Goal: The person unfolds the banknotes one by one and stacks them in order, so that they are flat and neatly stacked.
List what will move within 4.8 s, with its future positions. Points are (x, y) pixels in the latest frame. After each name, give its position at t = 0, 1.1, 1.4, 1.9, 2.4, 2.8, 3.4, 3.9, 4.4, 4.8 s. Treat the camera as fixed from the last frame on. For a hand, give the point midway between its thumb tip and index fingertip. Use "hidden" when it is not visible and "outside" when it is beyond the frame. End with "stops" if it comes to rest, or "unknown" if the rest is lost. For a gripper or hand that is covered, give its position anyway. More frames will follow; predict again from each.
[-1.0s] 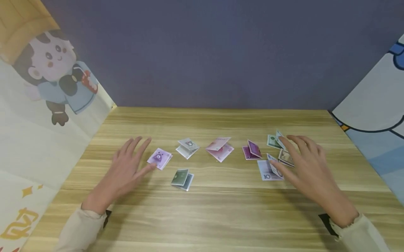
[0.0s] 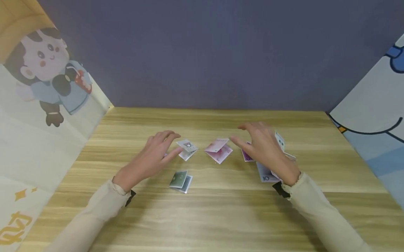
pink 100 banknote: (218, 150) (218, 152) (218, 156) (219, 165) (220, 142) (224, 144) (224, 166) (227, 173) (225, 184) (222, 188)
left hand: (182, 143) (212, 142) (214, 144) (215, 155) (217, 142) (220, 145) (219, 167) (222, 161) (230, 173) (230, 177)
right hand: (237, 133) (222, 143) (224, 149) (220, 153) (226, 132) (232, 143) (237, 166) (238, 171) (233, 179) (231, 182)

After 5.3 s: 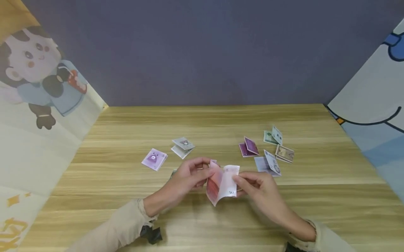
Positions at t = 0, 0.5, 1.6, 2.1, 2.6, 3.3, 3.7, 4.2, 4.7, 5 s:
pink 100 banknote: (222, 183) (238, 182) (238, 199) (235, 199) (238, 208) stops
pale blue 10 banknote: (268, 164) (268, 164) (268, 164) (268, 164) (268, 164) (268, 167) (263, 166) (256, 165) (245, 181) (237, 190)
left hand: (218, 171) (213, 175) (209, 194) (210, 190) (215, 200) (216, 202) (216, 201) (214, 198) (224, 185) (225, 189)
right hand: (235, 180) (258, 185) (259, 206) (261, 206) (283, 167) (272, 165) (271, 162) (266, 160) (252, 168) (243, 169)

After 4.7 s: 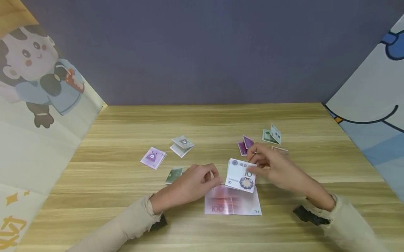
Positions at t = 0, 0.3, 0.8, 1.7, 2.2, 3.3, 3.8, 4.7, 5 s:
pale blue 10 banknote: (241, 176) (232, 183) (231, 175) (228, 185) (231, 190) (232, 191) (231, 198) (234, 191) (233, 191)
left hand: (223, 183) (223, 187) (223, 183) (223, 189) (220, 192) (207, 201) (207, 205) (211, 198) (210, 199)
right hand: (250, 166) (241, 168) (239, 159) (228, 176) (242, 181) (254, 189) (252, 196) (254, 187) (253, 183)

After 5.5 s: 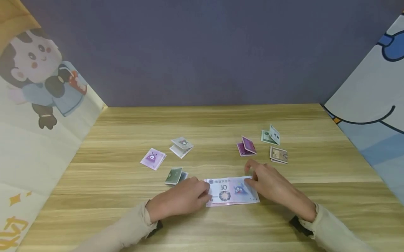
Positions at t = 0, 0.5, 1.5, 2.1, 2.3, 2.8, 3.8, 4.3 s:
light purple 5 banknote: (153, 159) (153, 159) (155, 159) (161, 159) (163, 158) (182, 158) (215, 172) (223, 175)
left hand: (209, 200) (189, 158) (149, 156) (154, 159) (157, 159) (173, 160) (206, 176) (216, 164)
right hand: (248, 178) (244, 168) (248, 159) (247, 159) (246, 160) (229, 163) (228, 175) (234, 177)

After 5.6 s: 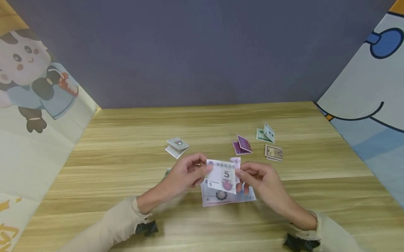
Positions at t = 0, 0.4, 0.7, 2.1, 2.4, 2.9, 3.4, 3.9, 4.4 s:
light purple 5 banknote: (223, 175) (225, 175) (227, 175) (229, 189) stops
left hand: (212, 172) (205, 173) (202, 173) (209, 189) (209, 190) (207, 190) stops
right hand: (238, 174) (247, 174) (253, 177) (253, 191) (252, 191) (252, 191) (252, 192) (250, 173) (267, 140)

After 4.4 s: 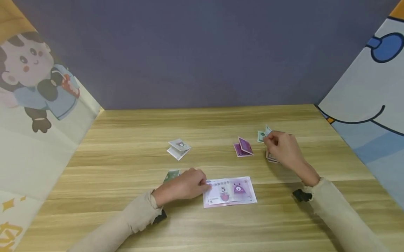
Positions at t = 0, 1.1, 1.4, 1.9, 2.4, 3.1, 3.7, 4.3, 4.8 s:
pale green 2 banknote: (264, 134) (267, 141) (267, 142) (267, 134) (251, 138) (232, 171) (231, 180) (228, 192) (227, 187)
left hand: (206, 191) (207, 192) (208, 192) (208, 191) (210, 181) (220, 175) (219, 184) (217, 188) (218, 188)
right hand: (268, 142) (272, 139) (275, 140) (274, 130) (259, 133) (236, 167) (235, 168) (221, 182) (234, 181)

